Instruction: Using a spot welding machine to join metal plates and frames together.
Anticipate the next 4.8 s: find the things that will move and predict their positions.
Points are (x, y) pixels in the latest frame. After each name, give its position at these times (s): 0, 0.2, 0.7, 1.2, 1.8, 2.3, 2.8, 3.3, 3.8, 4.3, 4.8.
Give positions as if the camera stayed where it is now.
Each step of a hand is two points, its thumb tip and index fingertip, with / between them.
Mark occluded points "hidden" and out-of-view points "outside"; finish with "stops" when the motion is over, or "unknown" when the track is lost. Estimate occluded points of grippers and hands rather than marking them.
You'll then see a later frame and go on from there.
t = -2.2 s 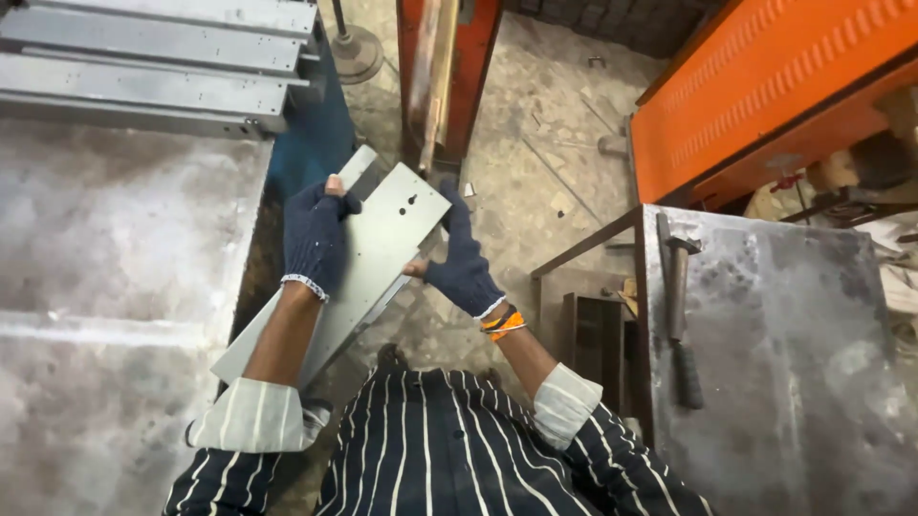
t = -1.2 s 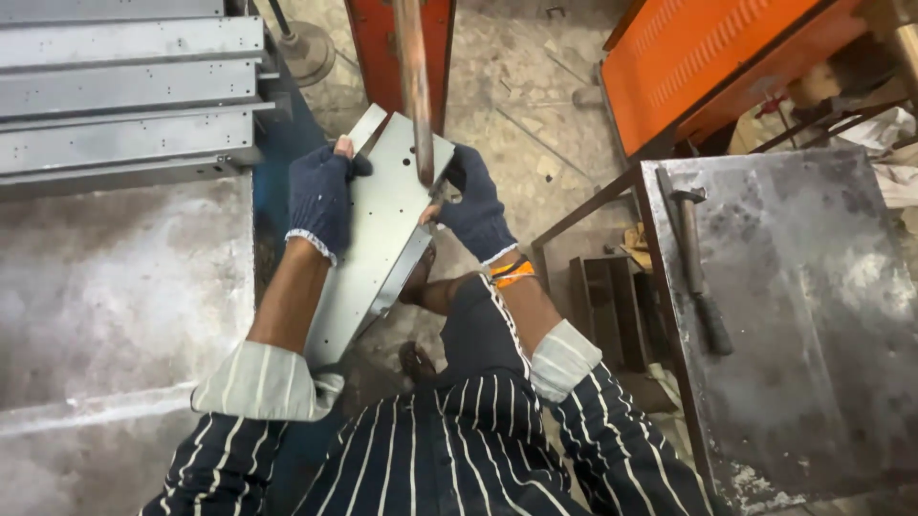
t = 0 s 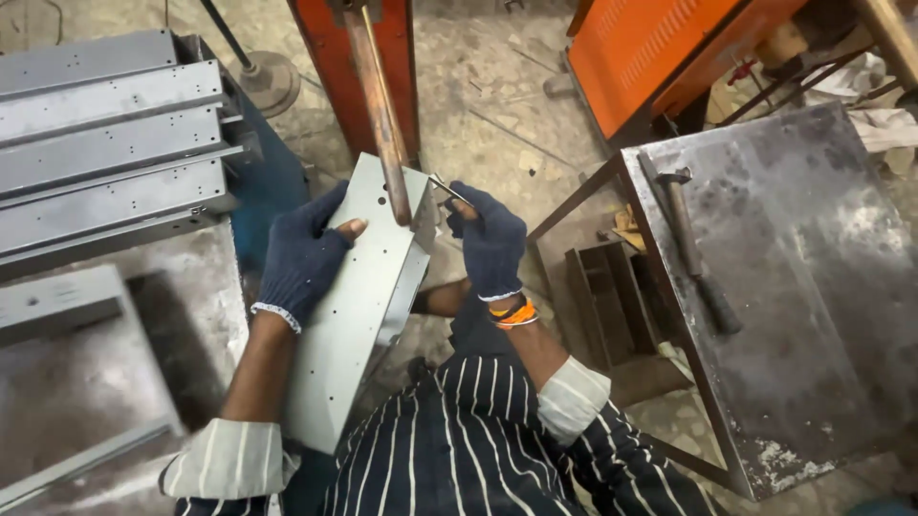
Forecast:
small flat metal strip: (450, 191) (447, 191) (433, 185) (437, 186) hidden hidden hidden hidden (427, 194) (431, 195) (434, 197)
left hand: (359, 223)/(347, 185) (359, 221)/(347, 183) (360, 224)/(347, 188) (362, 219)/(353, 185) (357, 204)/(354, 182) (358, 206)/(354, 186) (359, 204)/(352, 193) (374, 197)/(364, 179) (376, 198)/(363, 183) (380, 203)/(366, 185) (384, 201)/(372, 190)
right hand: (460, 204)/(456, 185) (459, 205)/(455, 187) (436, 189)/(428, 174) (423, 227)/(426, 170) (392, 229)/(427, 170) (394, 226)/(424, 170) (394, 229)/(424, 170) (403, 238)/(416, 173) (425, 202)/(412, 178) (428, 202)/(416, 178) (436, 212)/(421, 179)

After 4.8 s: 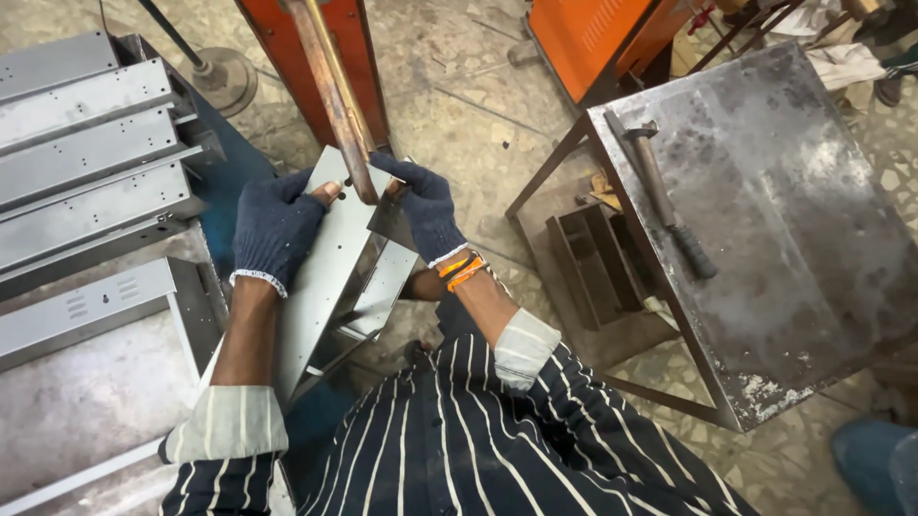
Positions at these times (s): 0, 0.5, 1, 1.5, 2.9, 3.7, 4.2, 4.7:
grey sheet-metal frame: (324, 280) (327, 275) (330, 272) (331, 271) (303, 269) (305, 286) (341, 302) (382, 351)
small flat metal strip: (393, 179) hidden hidden hidden hidden hidden (409, 219) (457, 241)
left hand: (334, 186)/(322, 176) (335, 186)/(323, 173) (340, 181)/(326, 170) (341, 185)/(328, 173) (331, 174)/(321, 174) (323, 182)/(315, 194) (328, 201)/(318, 218) (348, 237)/(363, 264)
right hand: (397, 194)/(376, 161) (379, 234)/(383, 161) (362, 220)/(391, 160) (365, 229)/(394, 164) (379, 251)/(392, 179) (398, 249)/(392, 192) (415, 208)/(407, 195) (478, 251)/(477, 244)

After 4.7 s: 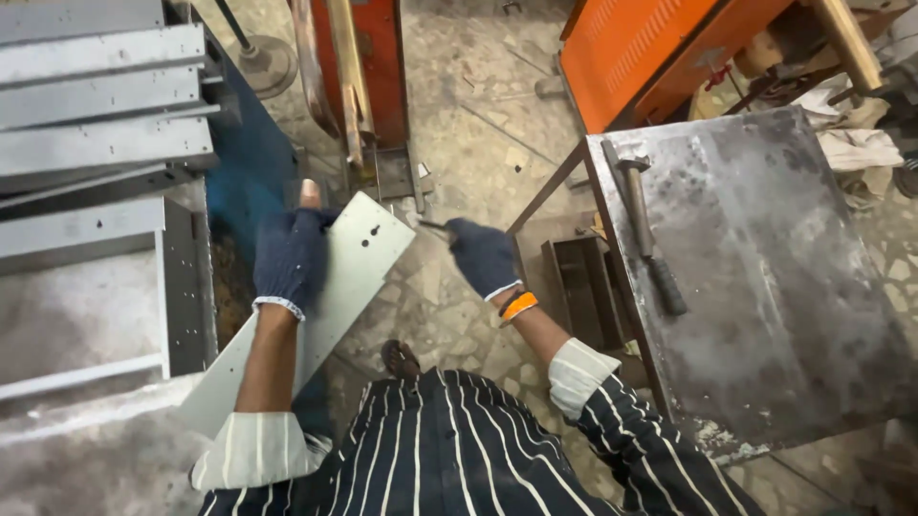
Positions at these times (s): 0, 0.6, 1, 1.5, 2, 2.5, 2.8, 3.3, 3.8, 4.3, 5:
grey sheet-metal frame: (327, 304) (445, 373) (463, 328) (602, 330) (808, 309) (827, 265) (843, 258) (860, 256) (791, 210) stops
small flat metal strip: (432, 225) (521, 286) (567, 272) (566, 228) (565, 188) (626, 190) (649, 183) (644, 183) (581, 191) (424, 198) hidden
left hand: (317, 189)/(331, 223) (516, 296)/(508, 293) (569, 285)/(554, 292) (560, 185)/(560, 181) (570, 198)/(565, 222) (634, 195)/(623, 225) (656, 194)/(653, 214) (645, 193)/(647, 204) (589, 194)/(587, 209) (428, 207)/(431, 210) (197, 260)/(195, 272)
right hand: (450, 239)/(450, 232) (556, 288)/(546, 278) (549, 374)/(554, 357) (597, 338)/(623, 334) (788, 223)/(817, 226) (804, 165)/(831, 153) (807, 168)/(839, 151) (820, 170)/(849, 152) (705, 154)/(729, 125) (484, 193)/(481, 173) (319, 248)/(313, 238)

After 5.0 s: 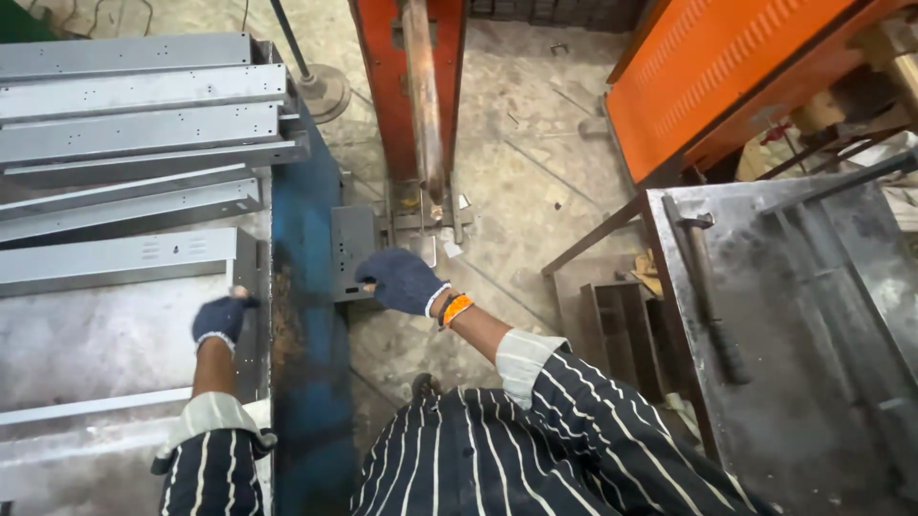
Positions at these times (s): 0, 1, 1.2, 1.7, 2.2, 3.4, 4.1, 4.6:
grey sheet-metal frame: (122, 322) (253, 340) (331, 322) (554, 306) (593, 340) (451, 278) stops
small flat metal strip: hidden hidden hidden hidden (558, 331) (417, 253) hidden hidden
left hand: (244, 286)/(240, 296) (442, 301)/(437, 300) (511, 276)/(503, 285) (543, 283)/(542, 294) (572, 336)/(572, 359) (431, 259)/(442, 276) (393, 207)/(397, 185) (420, 210)/(406, 180)
right hand: (367, 288)/(362, 277) (454, 300)/(453, 286) (497, 274)/(489, 269) (562, 253)/(538, 237) (561, 284)/(536, 272) (456, 279)/(464, 197) (451, 286)/(458, 195) (437, 279)/(454, 196)

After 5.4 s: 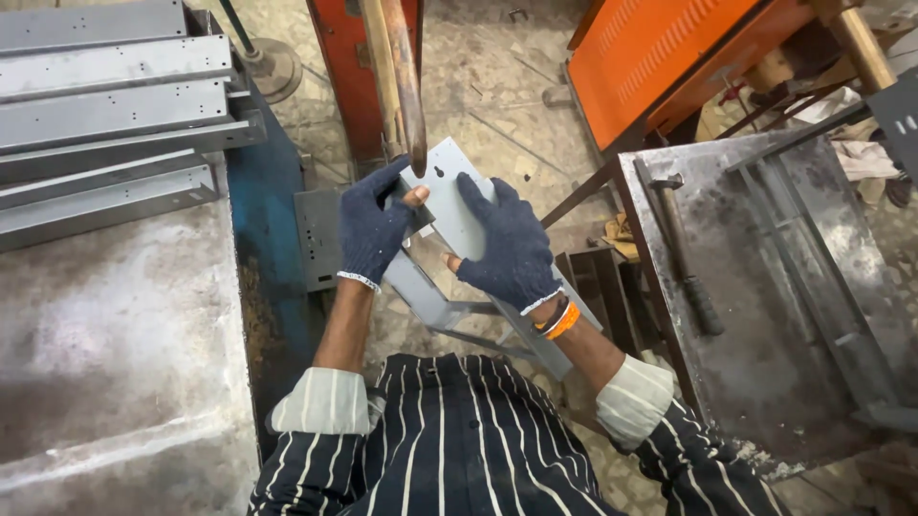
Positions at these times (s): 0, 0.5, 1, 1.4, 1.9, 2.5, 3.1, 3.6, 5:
grey sheet-metal frame: (473, 258) (474, 254) (473, 252) (471, 255) (487, 258) (494, 260) (494, 270) stops
left hand: (425, 190)/(405, 159) (421, 185)/(374, 128) (410, 184)/(395, 143) (403, 184)/(396, 152) (402, 186)/(395, 157) (402, 182)/(397, 157) (411, 191)/(405, 170) (411, 189)/(407, 172) (450, 217)/(410, 174)
right hand: (449, 260)/(465, 173) (453, 263)/(458, 173) (456, 261)/(460, 173) (454, 263)/(454, 176) (462, 269)/(460, 182) (461, 262)/(464, 179) (458, 271)/(468, 191) (462, 274)/(470, 190) (464, 267)/(478, 189)

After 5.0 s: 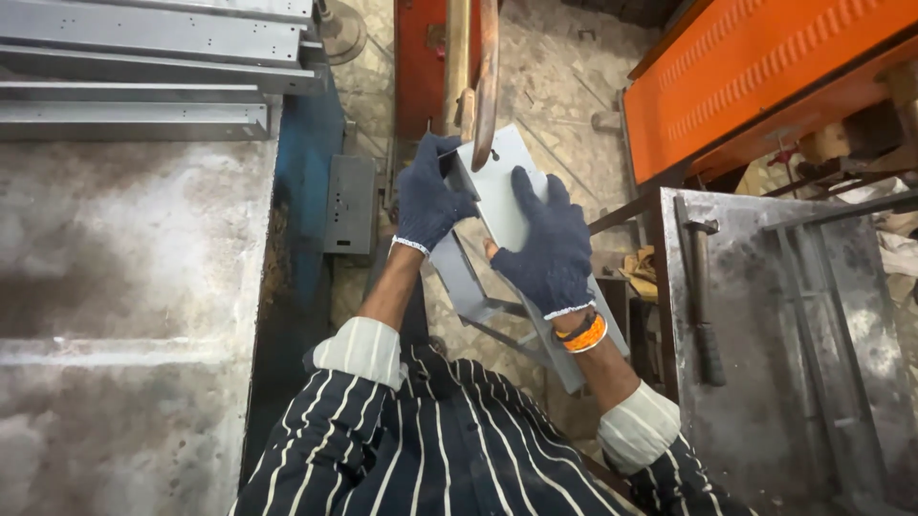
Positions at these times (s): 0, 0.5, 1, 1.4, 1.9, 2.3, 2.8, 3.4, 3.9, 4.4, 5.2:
grey sheet-metal frame: (519, 258) (515, 261) (518, 259) (514, 258) (513, 251) (516, 256) (517, 252) (510, 240) (520, 227) (553, 205) (558, 216)
small flat metal strip: (448, 153) (445, 159) (447, 157) (438, 162) (434, 159) (431, 163) (434, 156) (425, 142) hidden hidden hidden
left hand: (484, 196)/(455, 144) (484, 193)/(453, 151) (482, 202)/(452, 153) (457, 164)/(459, 143) (450, 159)/(442, 153) (452, 164)/(440, 158) (453, 159)/(445, 149) (442, 138)/(443, 129) (463, 199)/(447, 127) (484, 206)/(445, 146) (466, 220)/(445, 164)
right hand: (489, 245)/(521, 169) (486, 246)/(519, 169) (488, 252)/(519, 174) (486, 250)/(515, 172) (486, 248)/(509, 167) (487, 251)/(513, 169) (485, 252)/(511, 170) (475, 231)/(506, 152) (486, 231)/(507, 147) (522, 222)/(507, 143) (524, 236)/(509, 159)

